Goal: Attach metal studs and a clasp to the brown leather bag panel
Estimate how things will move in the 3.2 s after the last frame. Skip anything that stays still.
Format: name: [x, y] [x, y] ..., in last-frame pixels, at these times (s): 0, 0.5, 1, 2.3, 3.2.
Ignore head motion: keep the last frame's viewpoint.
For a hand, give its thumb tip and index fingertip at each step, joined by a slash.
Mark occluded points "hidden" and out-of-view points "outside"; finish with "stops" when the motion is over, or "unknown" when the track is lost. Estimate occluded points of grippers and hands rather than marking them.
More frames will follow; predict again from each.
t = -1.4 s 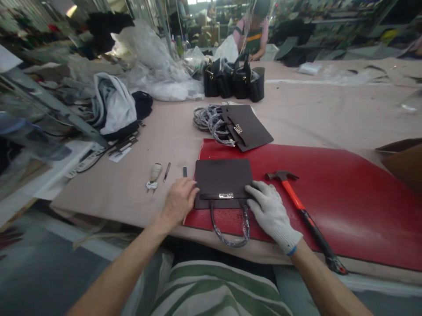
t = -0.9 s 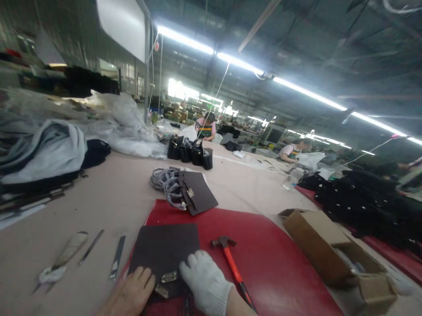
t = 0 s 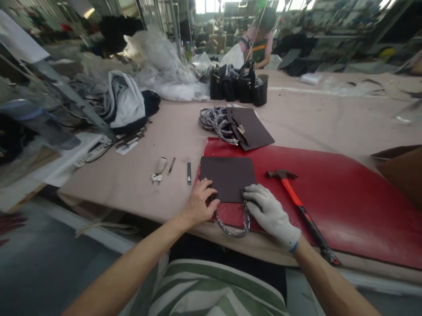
brown leather bag panel with handle: [228, 179] [238, 178] [236, 176] [240, 174] [242, 191]
flat dark metal pronged punch: [189, 173] [189, 173] [189, 173] [224, 170] [224, 189]
left hand: [217, 197]/[218, 191] [222, 197]/[224, 189] [182, 176]/[184, 173] [230, 174]/[223, 169] [229, 194]/[224, 189]
right hand: [251, 200]/[245, 195] [247, 201]/[248, 189] [245, 196]/[247, 184] [247, 198]/[249, 184] [284, 219]/[285, 211]

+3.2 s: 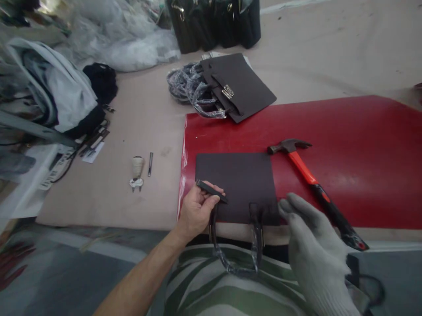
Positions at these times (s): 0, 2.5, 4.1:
brown leather bag panel with handle: [235, 187] hidden [231, 172]
flat dark metal pronged punch: [212, 190] [220, 209] [220, 175]
left hand: [219, 195]/[213, 189] [232, 218]/[220, 205] [223, 185]/[225, 183]

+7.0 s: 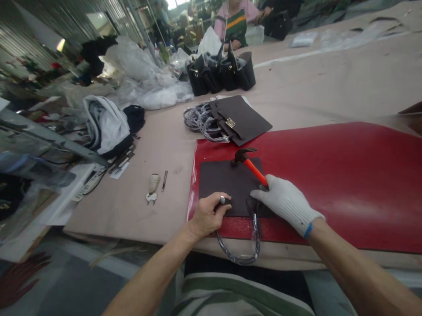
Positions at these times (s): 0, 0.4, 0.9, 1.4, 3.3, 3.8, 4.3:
claw hammer with red and black handle: [269, 186] [268, 185] [268, 186] [268, 186] hidden hidden [312, 191]
flat dark metal pronged punch: [223, 201] [217, 196] [223, 194] [223, 195] hidden hidden [161, 179]
left hand: [227, 204]/[230, 199] [222, 197]/[224, 193] [228, 195]/[230, 192] [227, 196]/[230, 193] unknown

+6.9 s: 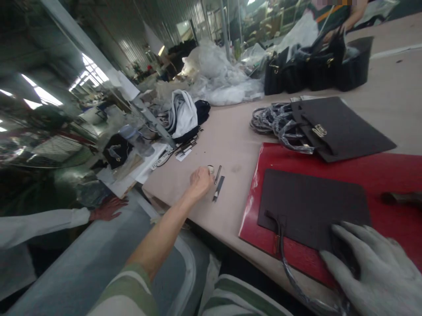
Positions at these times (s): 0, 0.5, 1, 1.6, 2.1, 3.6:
thin round metal punch: [218, 174] [220, 172] [226, 173] [305, 211] [303, 213] [318, 223]
left hand: [213, 176]/[210, 177] [220, 180]/[220, 180] [226, 174]/[226, 173] [324, 216]/[308, 206] [310, 217]/[310, 214] [314, 229]/[324, 234]
right hand: [327, 246]/[332, 229] [330, 248]/[334, 230] [334, 252]/[337, 232] [334, 252]/[338, 233] [337, 255]/[340, 234] outside

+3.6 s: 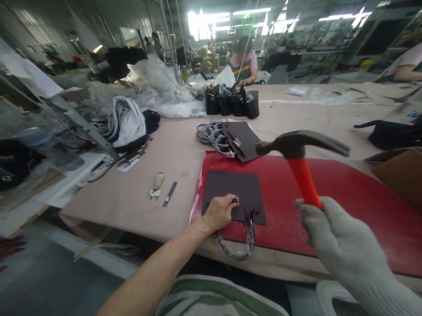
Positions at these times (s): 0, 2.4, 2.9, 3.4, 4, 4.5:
claw hammer with red and black handle: [316, 209] hidden hidden [298, 209] stops
thin round metal punch: [235, 200] [168, 191] [168, 194] [168, 197] [188, 187] [189, 187]
left hand: [233, 204]/[238, 206] [175, 191]/[176, 190] unknown

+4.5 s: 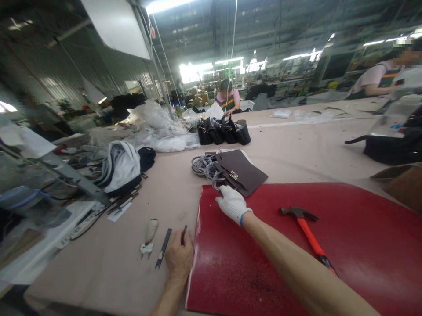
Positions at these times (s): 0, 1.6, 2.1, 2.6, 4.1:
brown leather bag panel with handle: [243, 172] hidden [247, 236] [249, 238] [263, 273]
two-prong punch with white wrapped handle: [149, 238] [149, 238] [148, 233] [146, 235] [214, 275]
left hand: [185, 232]/[186, 231] [164, 241]/[160, 244] [153, 237]/[146, 241] [154, 231]/[152, 238] [225, 273]/[223, 280]

